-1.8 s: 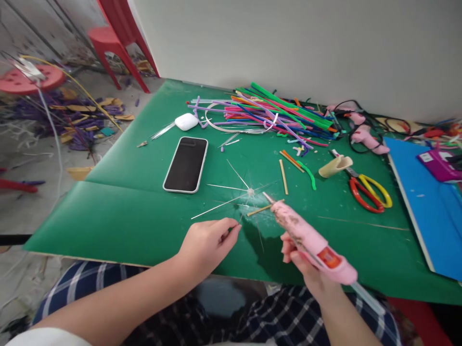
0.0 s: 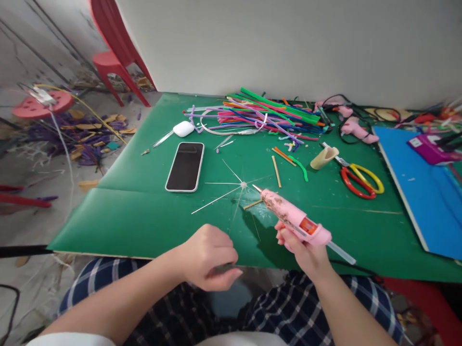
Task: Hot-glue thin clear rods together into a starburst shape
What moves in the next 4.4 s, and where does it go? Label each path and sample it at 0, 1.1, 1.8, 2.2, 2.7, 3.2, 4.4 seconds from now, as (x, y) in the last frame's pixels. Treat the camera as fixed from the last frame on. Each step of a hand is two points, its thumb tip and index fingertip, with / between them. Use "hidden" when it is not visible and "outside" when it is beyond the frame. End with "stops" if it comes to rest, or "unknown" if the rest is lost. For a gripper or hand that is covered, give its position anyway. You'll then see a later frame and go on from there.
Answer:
pink hot glue gun: (295, 218) (286, 222) (286, 222) (285, 222) (285, 222) (284, 222) (279, 222)
left hand: (237, 268)/(232, 272) (255, 308)/(234, 310) (256, 306)/(232, 305) (255, 302)/(232, 306) stops
right hand: (278, 227)/(278, 230) (267, 230)/(270, 234) (268, 231)/(271, 236) (267, 232)/(272, 239) (268, 232)/(272, 240) (267, 232)/(272, 240) (262, 233)/(266, 237)

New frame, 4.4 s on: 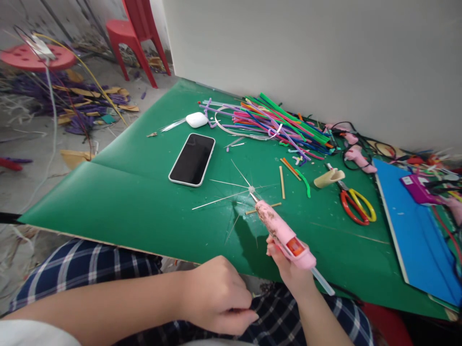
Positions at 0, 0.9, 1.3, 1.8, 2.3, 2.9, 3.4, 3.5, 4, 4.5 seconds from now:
left hand: (255, 316)/(230, 320) (254, 317)/(230, 320) (250, 288)/(234, 295) (234, 223)/(231, 225) (234, 224)/(229, 230) stops

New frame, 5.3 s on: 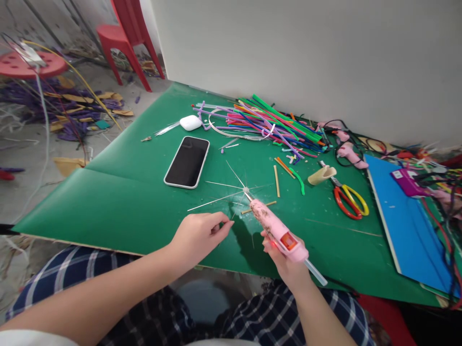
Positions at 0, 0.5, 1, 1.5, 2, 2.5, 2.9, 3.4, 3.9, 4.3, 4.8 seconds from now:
pink hot glue gun: (279, 232) (278, 232) (281, 232) (281, 231) (284, 231) (283, 230) (284, 229) (282, 227) (282, 228) (281, 229) (286, 225)
right hand: (264, 240)/(264, 243) (263, 240)/(264, 244) (265, 240)/(264, 240) (266, 240)/(264, 239) (268, 239)/(267, 237) (267, 239)/(266, 237) (268, 238)/(266, 234) (267, 235)/(266, 234) (268, 238)/(266, 237) (268, 238)/(267, 238) (271, 233)/(268, 231)

